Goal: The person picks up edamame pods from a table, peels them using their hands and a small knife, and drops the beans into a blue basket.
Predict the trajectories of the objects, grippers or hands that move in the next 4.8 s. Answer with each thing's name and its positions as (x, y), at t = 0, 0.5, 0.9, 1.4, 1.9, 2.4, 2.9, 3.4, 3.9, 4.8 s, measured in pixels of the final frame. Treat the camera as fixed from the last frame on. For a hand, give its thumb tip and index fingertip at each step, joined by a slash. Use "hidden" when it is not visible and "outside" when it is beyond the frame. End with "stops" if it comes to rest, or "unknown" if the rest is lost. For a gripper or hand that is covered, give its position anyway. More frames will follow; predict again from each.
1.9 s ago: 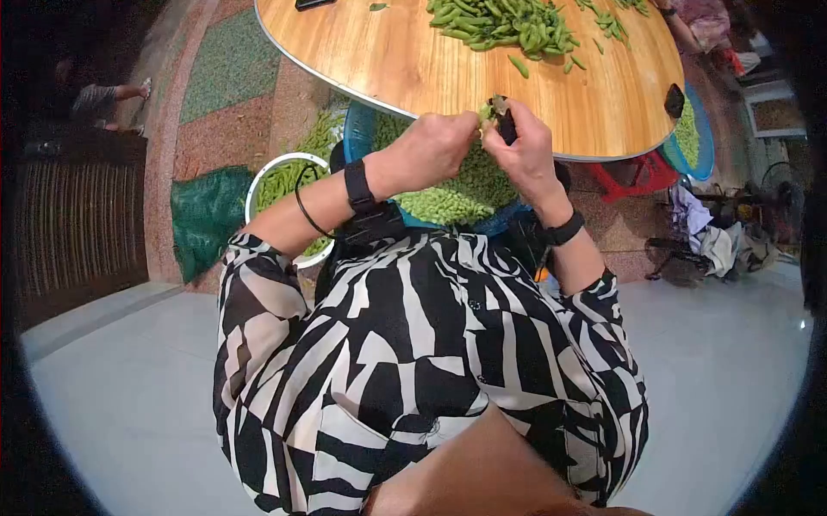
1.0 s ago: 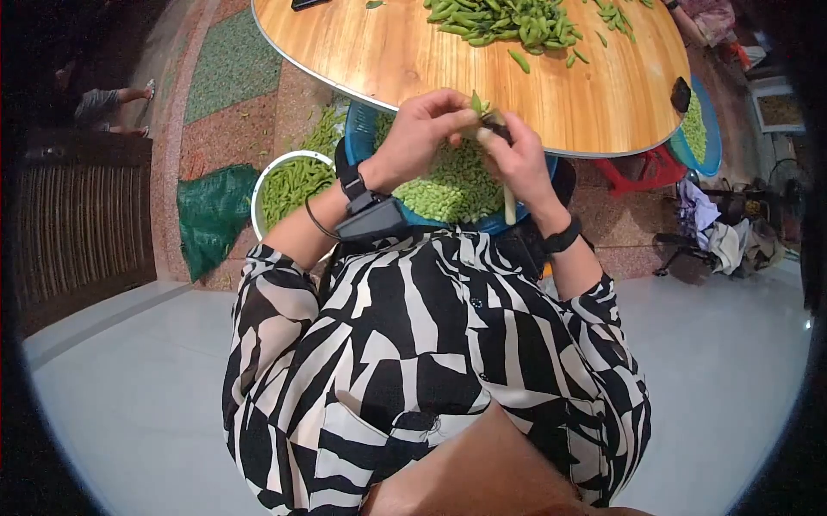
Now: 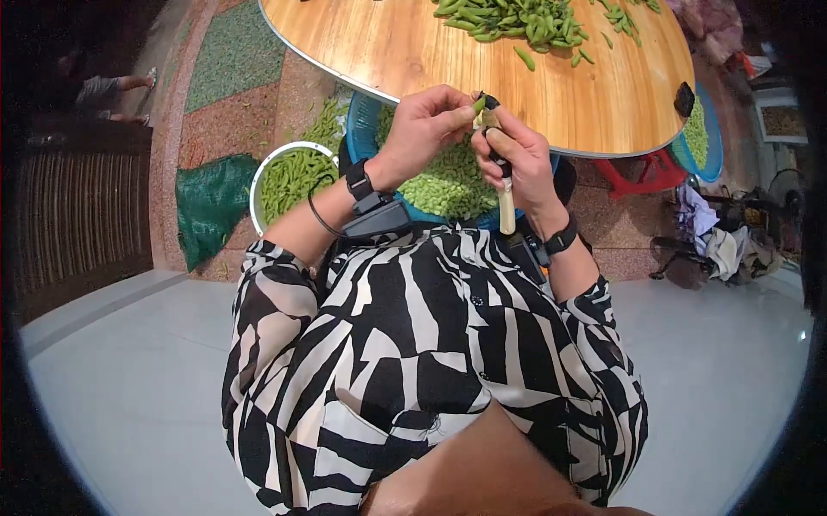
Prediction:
small knife with cream handle: (503, 168) (510, 176) (500, 176) (505, 157) (512, 179) (511, 193) (501, 185) (502, 105) (487, 156) (544, 164)
green edamame pod: (478, 107) (484, 127) (483, 127) (487, 126) (495, 132) (488, 161) (479, 148) hidden hidden hidden
left hand: (471, 108)/(473, 114) (473, 126)/(471, 134) (475, 134)/(476, 135) (478, 130)/(484, 114) (482, 141)/(489, 128) (475, 161)/(483, 155) (467, 156)/(473, 149) (455, 106)/(452, 100) (307, 138)/(316, 129) (524, 97)/(523, 107)
right hand: (494, 133)/(475, 111) (504, 142)/(485, 132) (488, 144)/(480, 146) (485, 150)/(485, 145) (495, 141)/(491, 139) (492, 160)/(485, 161) (480, 157)/(476, 154) (488, 107)/(496, 86) (486, 163)/(487, 145) (550, 121)/(538, 105)

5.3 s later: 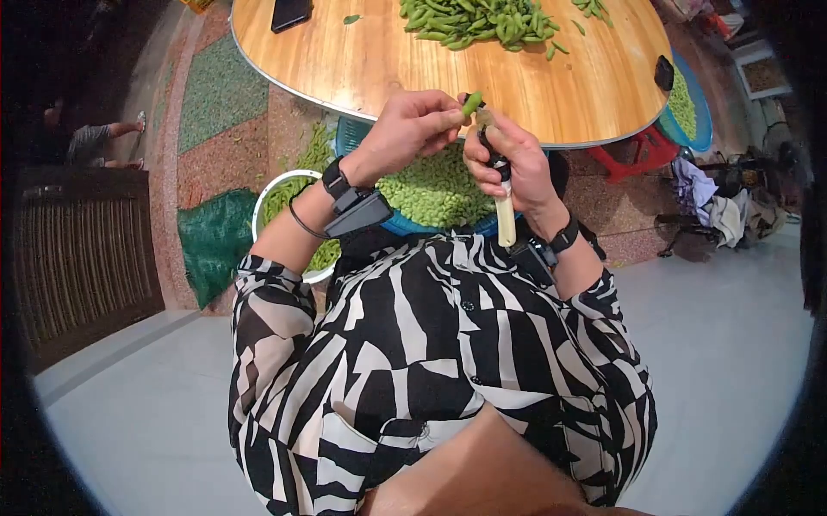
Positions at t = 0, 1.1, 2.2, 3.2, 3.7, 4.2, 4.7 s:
small knife with cream handle: (501, 175) (497, 179) (472, 142) (509, 150) (498, 163) (503, 165) (510, 176)
green edamame pod: (472, 104) (472, 101) (454, 148) hidden hidden hidden hidden
green edamame pod: hidden hidden hidden hidden (471, 92) (476, 98) (480, 109)
left hand: (458, 115)/(462, 124) (456, 119)/(464, 102) (440, 161)/(433, 158) (421, 33)/(415, 31) (461, 96)/(463, 97) (461, 98)/(465, 96) (472, 117)/(472, 100)
right hand: (492, 129)/(465, 109) (493, 117)/(465, 100) (465, 146)/(467, 124) (504, 107)/(487, 96) (490, 117)/(466, 103) (497, 118)/(476, 106) (503, 122)/(487, 116)

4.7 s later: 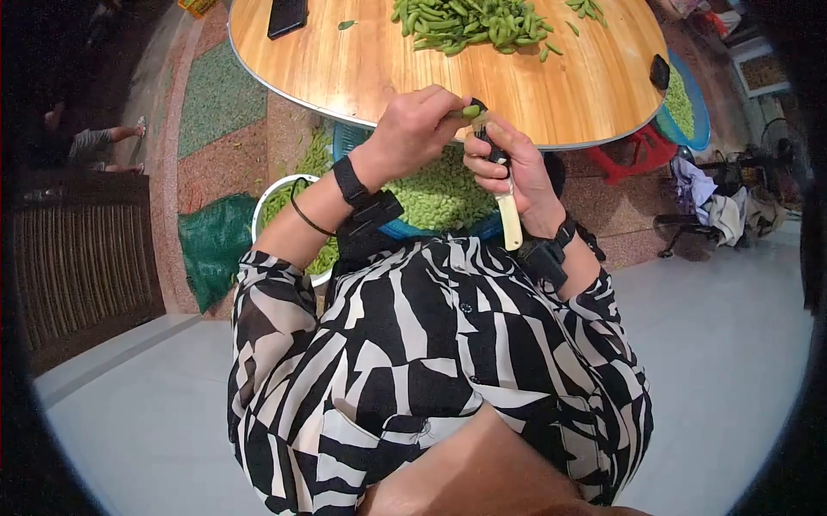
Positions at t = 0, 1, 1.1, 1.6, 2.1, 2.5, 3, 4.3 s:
small knife with cream handle: (501, 178) (491, 135) (492, 135) (502, 144) (477, 165) (504, 157) (496, 155) (493, 174)
green edamame pod: (470, 112) (479, 131) (476, 130) (483, 145) hidden hidden hidden hidden
green edamame pod: hidden hidden hidden hidden hidden hidden (451, 65) (465, 102)
left hand: (463, 120)/(462, 104) (471, 136)/(468, 134) (470, 132)/(470, 133) (459, 151)/(477, 139) (358, 175)/(350, 172) (409, 19)/(405, 17) (441, 67)/(444, 76) (453, 111)/(457, 112)
right hand: (494, 125)/(478, 119) (484, 135)/(493, 125) (482, 139)/(493, 127) (494, 146)/(499, 132) (465, 166)/(462, 152) (476, 140)/(474, 138) (490, 107)/(472, 92) (485, 115)/(464, 103)

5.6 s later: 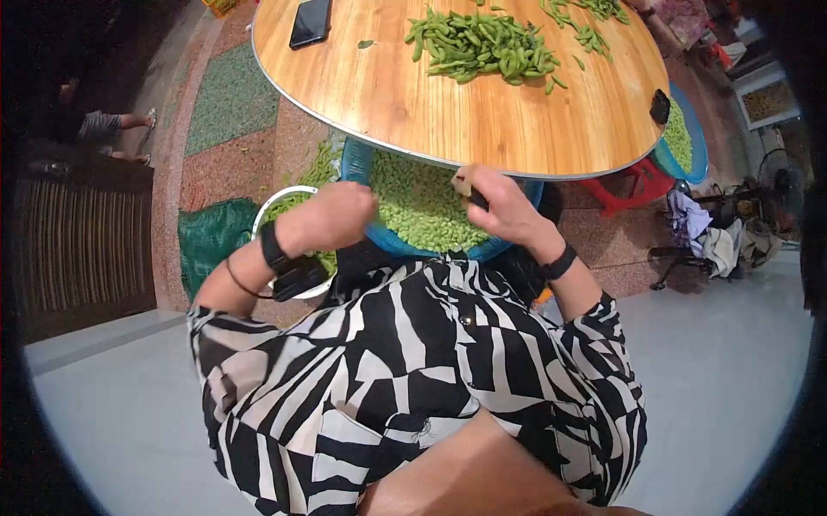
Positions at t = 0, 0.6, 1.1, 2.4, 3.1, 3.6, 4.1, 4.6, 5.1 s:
small knife with cream handle: (476, 196) (508, 185) (492, 190) (508, 206) (505, 198) (502, 194) (501, 200) (490, 195) (494, 180)
green edamame pod: hidden hidden (468, 125) (476, 143) (477, 139) (478, 150) (478, 157) (466, 156) hidden
left hand: (360, 216)/(361, 215) (416, 48)/(425, 42) (460, 126)/(460, 134) (477, 146)/(475, 142) (466, 133)/(475, 144) (468, 158)/(468, 141) (465, 167)/(474, 156) (460, 158)/(461, 152) (320, 175)/(318, 177)
right hand: (470, 200)/(468, 185) (491, 167)/(485, 157) (487, 148)/(467, 131) (505, 158)/(485, 146) (500, 159)/(486, 151) (486, 149)/(481, 153) (486, 154)/(487, 161) (466, 161)/(467, 164) (469, 145)/(469, 138)

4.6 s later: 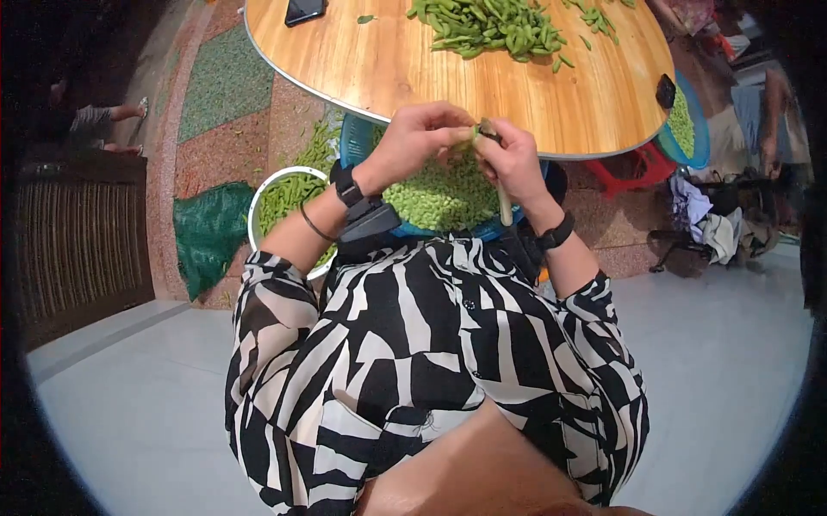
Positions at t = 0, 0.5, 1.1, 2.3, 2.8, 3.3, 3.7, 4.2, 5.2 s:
small knife with cream handle: (499, 174) (503, 159) (515, 152) (503, 180) (487, 132) (506, 175) (507, 176) (509, 177) (505, 167)
green edamame pod: hidden hidden hidden (482, 111) (476, 130) (479, 114) (476, 110) (484, 120) (474, 114)
left hand: (468, 134)/(469, 129) (319, 154)/(317, 156) (443, 45)/(442, 39) (475, 114)/(477, 112) (468, 112)/(470, 120) (470, 114)/(477, 107) (470, 112)/(472, 112) (477, 123)/(474, 129) (468, 117)/(467, 121)
right hand: (474, 138)/(474, 142) (477, 122)/(477, 115) (507, 109)/(502, 102) (495, 136)/(475, 113) (487, 144)/(481, 133) (498, 127)/(480, 120) (498, 139)/(483, 118) (501, 136)/(478, 109) (482, 138)/(480, 127)

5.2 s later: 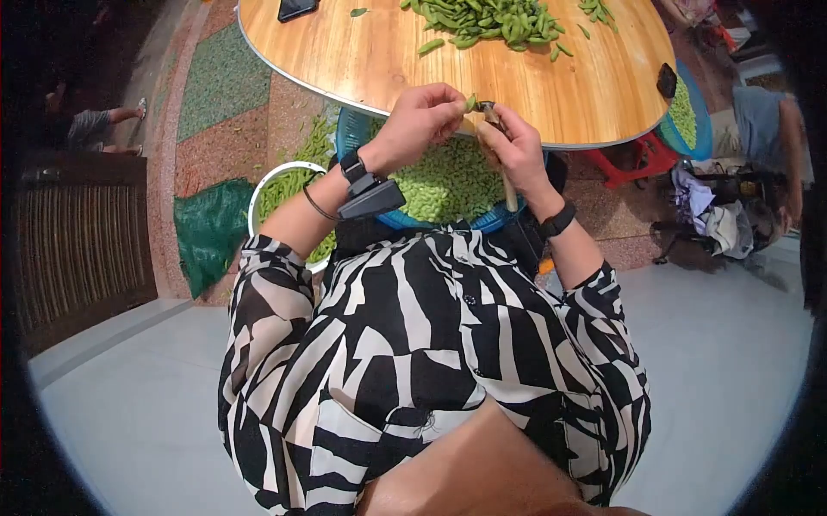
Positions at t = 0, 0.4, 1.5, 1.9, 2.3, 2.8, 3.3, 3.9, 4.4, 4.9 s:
small knife with cream handle: (503, 157) (508, 149) (499, 159) (502, 162) (506, 171) (494, 168) (499, 118) (494, 146) (526, 139) (538, 151)
green edamame pod: (430, 46) (430, 46) (474, 90) (476, 93) (482, 99) (477, 90) (476, 108) hidden hidden hidden
left hand: (464, 107)/(463, 111) (389, 97)/(383, 94) (460, 99)/(464, 106) (460, 102)/(466, 105) (462, 99)/(468, 111) (465, 96)/(461, 103) (465, 116)/(457, 117) (357, 186)/(363, 181) (545, 25)/(532, 23) (489, 29)/(489, 24)
right hand: (479, 128)/(476, 117) (495, 110)/(487, 98) (493, 111)/(468, 93) (496, 111)/(471, 93) (504, 113)/(479, 101) (495, 106)/(484, 109) (476, 115)/(485, 102) (489, 150)/(491, 137) (509, 134)/(511, 124) (527, 114)/(521, 107)

